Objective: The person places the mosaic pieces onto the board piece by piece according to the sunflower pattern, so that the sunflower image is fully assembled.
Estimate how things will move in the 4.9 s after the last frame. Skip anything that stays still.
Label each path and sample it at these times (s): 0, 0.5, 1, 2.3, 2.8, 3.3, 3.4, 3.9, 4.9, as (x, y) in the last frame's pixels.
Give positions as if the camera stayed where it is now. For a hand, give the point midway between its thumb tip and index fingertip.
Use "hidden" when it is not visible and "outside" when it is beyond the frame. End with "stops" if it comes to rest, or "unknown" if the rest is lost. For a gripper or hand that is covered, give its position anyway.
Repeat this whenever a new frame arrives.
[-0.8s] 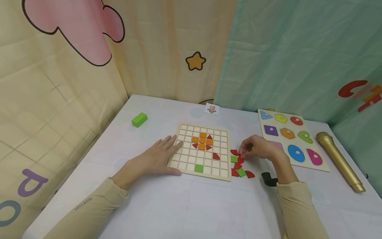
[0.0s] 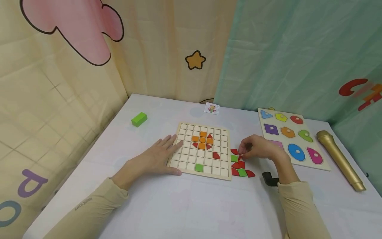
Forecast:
red triangle tile: (240, 156) (238, 155) (227, 140) (196, 134) stops
red quarter-circle tile: (234, 151) (234, 151) (234, 151) (234, 151) (234, 151) (233, 150) (233, 150) (233, 150) (211, 152)
right hand: (239, 157) (237, 157) (225, 142) (195, 132) (213, 135) (232, 150) (232, 151) (231, 150) (211, 149)

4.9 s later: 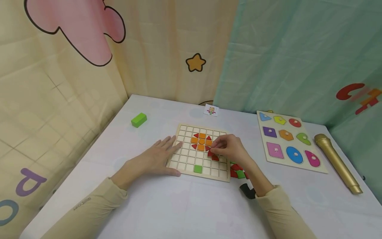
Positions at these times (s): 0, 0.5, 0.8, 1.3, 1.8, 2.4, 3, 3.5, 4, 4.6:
green square tile: (233, 160) (233, 160) (233, 160) (233, 160) (233, 160) (221, 150) (202, 152) (200, 153) stops
right hand: (210, 150) (208, 154) (209, 153) (229, 155) (232, 162) (221, 151) (202, 152) (200, 152) (200, 152) (220, 155)

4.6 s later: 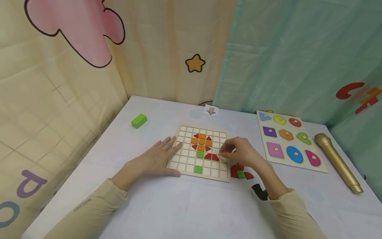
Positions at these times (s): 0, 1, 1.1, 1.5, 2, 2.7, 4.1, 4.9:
red quarter-circle tile: (241, 166) (241, 166) (240, 165) (229, 160) (218, 156) (210, 163) (206, 163) (206, 163)
red quarter-circle tile: (235, 168) (235, 168) (235, 168) (235, 168) (235, 168) hidden (234, 168) (225, 162)
right hand: (220, 155) (237, 168) (237, 165) (226, 160) (216, 157) (208, 161) (231, 168) (224, 164)

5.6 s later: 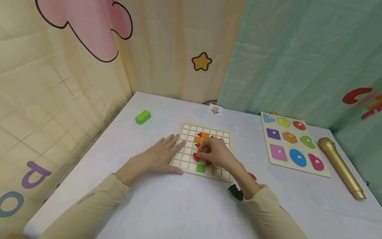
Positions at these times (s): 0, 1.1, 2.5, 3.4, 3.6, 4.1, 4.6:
green square tile: hidden hidden (244, 177) (244, 171) (244, 170) (223, 163) (202, 161)
right hand: (196, 156) (194, 161) (241, 179) (243, 172) (242, 171) (222, 166) (201, 163)

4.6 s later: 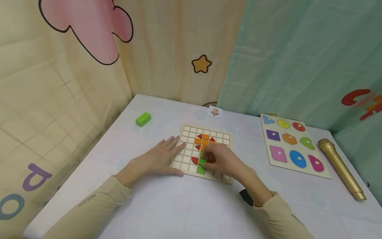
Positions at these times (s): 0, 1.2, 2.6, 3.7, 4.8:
red quarter-circle tile: (253, 178) (253, 178) (233, 159) (196, 152) (195, 154)
right hand: (201, 165) (233, 166) (232, 161) (195, 151) (222, 163)

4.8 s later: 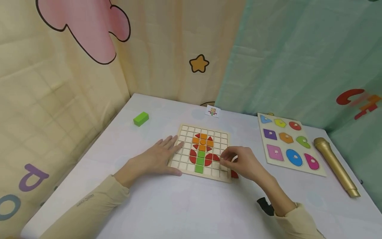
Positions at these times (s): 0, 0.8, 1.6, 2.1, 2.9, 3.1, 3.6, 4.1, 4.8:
red quarter-circle tile: (235, 175) (234, 173) (219, 158) (188, 147) (186, 152) stops
right hand: (220, 162) (232, 175) (216, 159) (185, 147) (185, 152) (186, 154) (185, 153) (193, 155) (190, 160)

